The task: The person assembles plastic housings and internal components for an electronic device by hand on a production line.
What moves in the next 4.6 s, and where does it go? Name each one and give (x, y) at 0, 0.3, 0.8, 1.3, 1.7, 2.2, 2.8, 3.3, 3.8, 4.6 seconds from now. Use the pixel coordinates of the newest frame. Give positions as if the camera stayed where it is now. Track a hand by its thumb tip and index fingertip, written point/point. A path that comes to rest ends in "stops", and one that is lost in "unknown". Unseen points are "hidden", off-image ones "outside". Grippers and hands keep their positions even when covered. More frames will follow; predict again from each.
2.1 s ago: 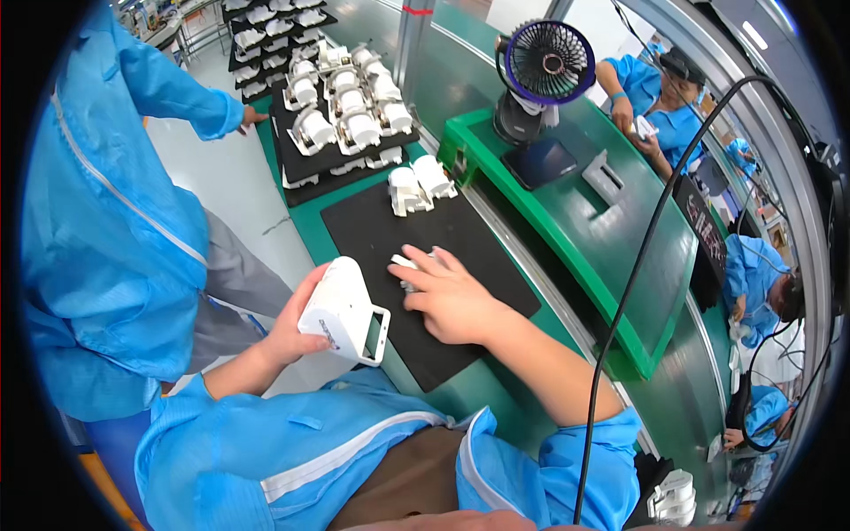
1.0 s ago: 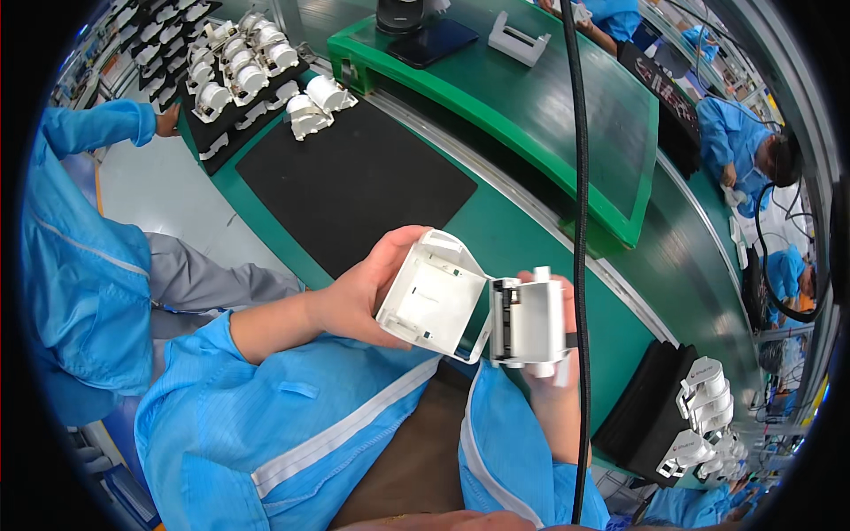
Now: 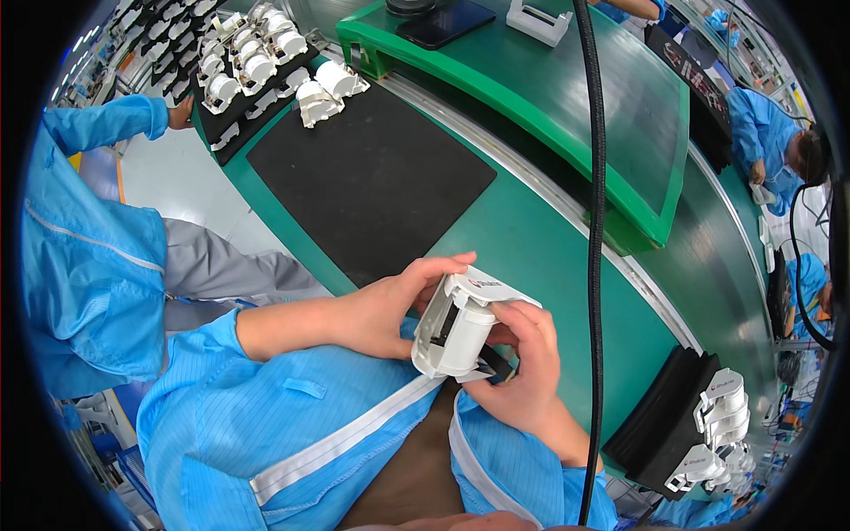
white plastic housing: (467, 308) (468, 308) (466, 307) (466, 311) (463, 305) (459, 299) (468, 320) (473, 323) (492, 348) (706, 471)
white inner printer mechanism: (464, 337) (455, 331) (437, 332) (424, 332) (430, 322) (426, 307) (433, 314) (481, 303) (495, 324) (711, 466)
left hand: (436, 362)/(464, 270) (433, 362)/(463, 271) (425, 367)/(457, 272) (420, 370)/(451, 270) (426, 370)/(456, 266) (424, 349)/(457, 261) (435, 335)/(465, 259) (467, 326)/(479, 271) (461, 330)/(499, 292) (457, 337)/(500, 258)
right hand: (456, 368)/(489, 306) (462, 358)/(491, 307) (446, 371)/(471, 306) (432, 377)/(453, 313) (450, 355)/(463, 313) (440, 347)/(446, 297) (487, 340)/(491, 275) (478, 320)/(522, 298) (495, 343)/(549, 321) (680, 458)/(707, 450)

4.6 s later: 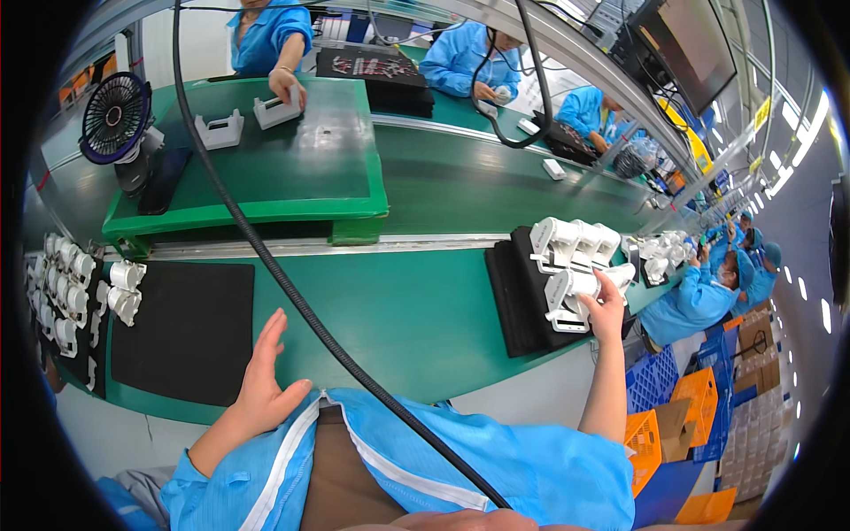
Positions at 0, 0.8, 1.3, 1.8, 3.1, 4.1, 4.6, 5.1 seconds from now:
white plastic housing: (614, 281) (611, 287) (611, 287) (620, 283) (628, 266) (527, 158) (507, 176) (507, 184)
white inner printer mechanism: (616, 275) (613, 278) (613, 276) (622, 272) (630, 255) (526, 149) (506, 169) (507, 178)
black foam tray of white assemblies: (564, 276) (568, 283) (570, 281) (575, 273) (584, 256) (476, 145) (460, 166) (458, 177)
left hand: (306, 385)/(280, 317) (363, 410)/(381, 342) (307, 394)/(302, 326) (312, 392)/(305, 326) (336, 385)/(336, 320) (275, 391)/(253, 329) (273, 378)/(251, 324) (269, 393)/(248, 340)
right hand: (579, 299)/(594, 273) (603, 320)/(596, 320) (608, 316)/(599, 313) (601, 317)/(609, 305) (599, 307)/(605, 302) (498, 193)/(510, 186) (485, 206)/(496, 200) (484, 202)/(492, 205)

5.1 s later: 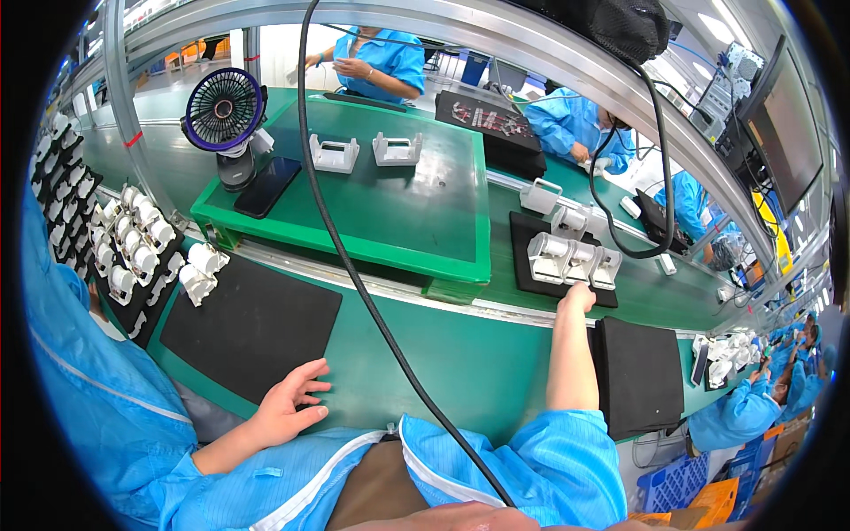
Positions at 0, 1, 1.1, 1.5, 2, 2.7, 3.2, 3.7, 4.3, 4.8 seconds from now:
black foam tray of white assemblies: (564, 258) (593, 283) stops
white plastic housing: (397, 150) (397, 150) (397, 150) (397, 150) (397, 150) (397, 150) (397, 150) (397, 150) (419, 160) (300, 369)
left hand: (325, 413)/(321, 360) (315, 419)/(308, 408) (314, 416)/(307, 402) (307, 424)/(304, 404) (303, 419)/(300, 397) (311, 418)/(303, 393) (314, 418)/(308, 396) (311, 415)/(301, 389) (282, 391)/(266, 363) (332, 413)/(278, 323)
right hand: (580, 282)/(586, 285) (552, 227)/(548, 222) (554, 238)/(549, 236) (586, 207)/(583, 202) (613, 235)/(613, 233) (614, 231)/(609, 222) (610, 227)/(604, 214) (477, 210)/(471, 193) (445, 159)/(442, 159) (310, 399)/(310, 374)

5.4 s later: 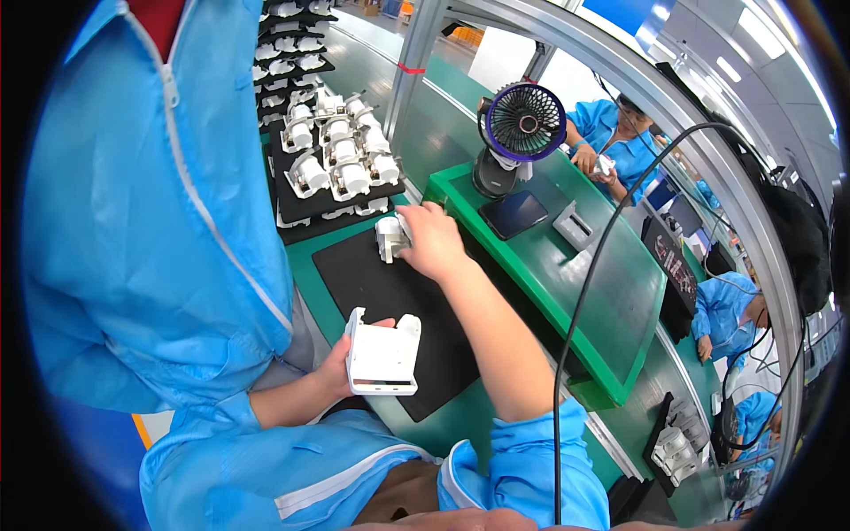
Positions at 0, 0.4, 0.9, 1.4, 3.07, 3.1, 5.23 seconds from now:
white plastic housing: (382, 354) (381, 359) (458, 376) (491, 416) (495, 430) (495, 429) (478, 431)
white inner printer mechanism: (390, 239) (381, 266) (556, 392) (551, 442) (486, 448) (486, 447) (494, 428)
left hand: (344, 334)/(395, 323) (346, 340)/(393, 325) (422, 394)/(455, 322) (465, 448)/(497, 368) (453, 459)/(497, 405) (451, 459)/(496, 405) (476, 447)/(496, 383)
right hand: (405, 252)/(404, 211) (396, 279)/(389, 240) (584, 409)/(564, 374) (556, 470)/(561, 413) (482, 472)/(513, 436) (483, 471)/(514, 435) (484, 462)/(505, 425)

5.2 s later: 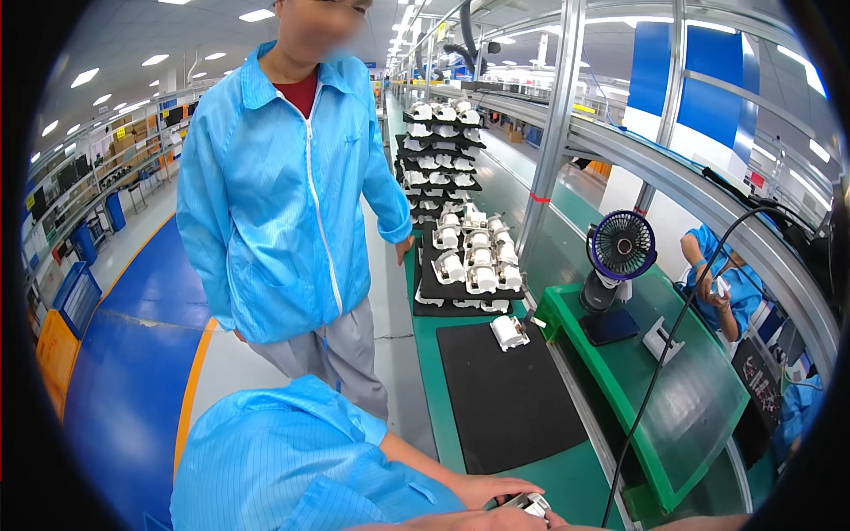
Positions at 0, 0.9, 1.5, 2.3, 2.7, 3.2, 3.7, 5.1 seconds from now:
white plastic housing: (518, 504) (518, 507) (518, 509) (541, 508) (538, 506) (535, 506) (536, 507) (518, 516)
white inner printer mechanism: (534, 507) (533, 507) (528, 515) (517, 514) (519, 514) (515, 512) (513, 512) (527, 523)
right hand: outside/(545, 509) outside/(517, 524) outside/(556, 506) outside/(543, 510) outside/(547, 511) outside/(542, 513) outside/(538, 512) outside/(561, 515)

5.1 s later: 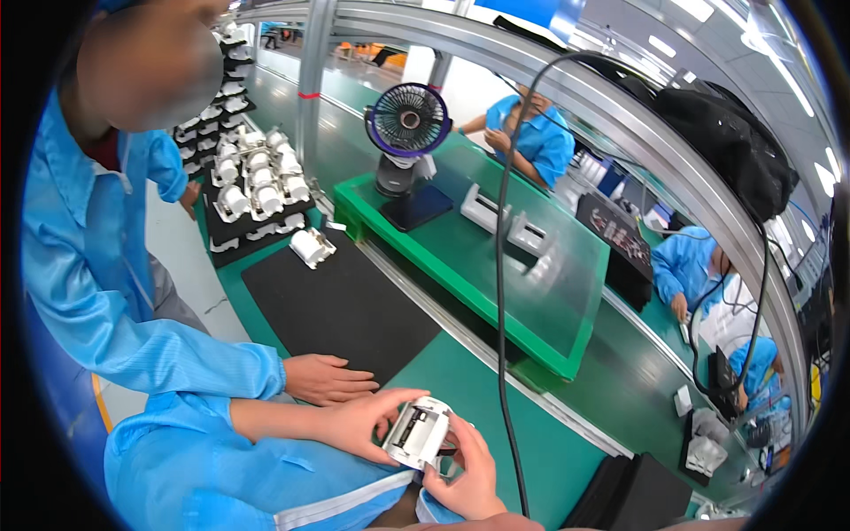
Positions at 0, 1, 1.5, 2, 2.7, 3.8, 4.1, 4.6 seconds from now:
white inner printer mechanism: (424, 437) (417, 433) (417, 440) (404, 447) (395, 451) (387, 449) stops
left hand: (395, 465)/(422, 399) (387, 464)/(416, 383) (382, 466)/(419, 391) (376, 462)/(419, 396) (372, 464)/(407, 400) (360, 466)/(401, 397) stops
right hand: (426, 467)/(450, 415) (427, 462)/(442, 412) (414, 469)/(440, 420) (406, 473)/(425, 435) (402, 481)/(416, 440) (388, 478)/(407, 442) (386, 482)/(399, 447) (388, 478)/(400, 444)

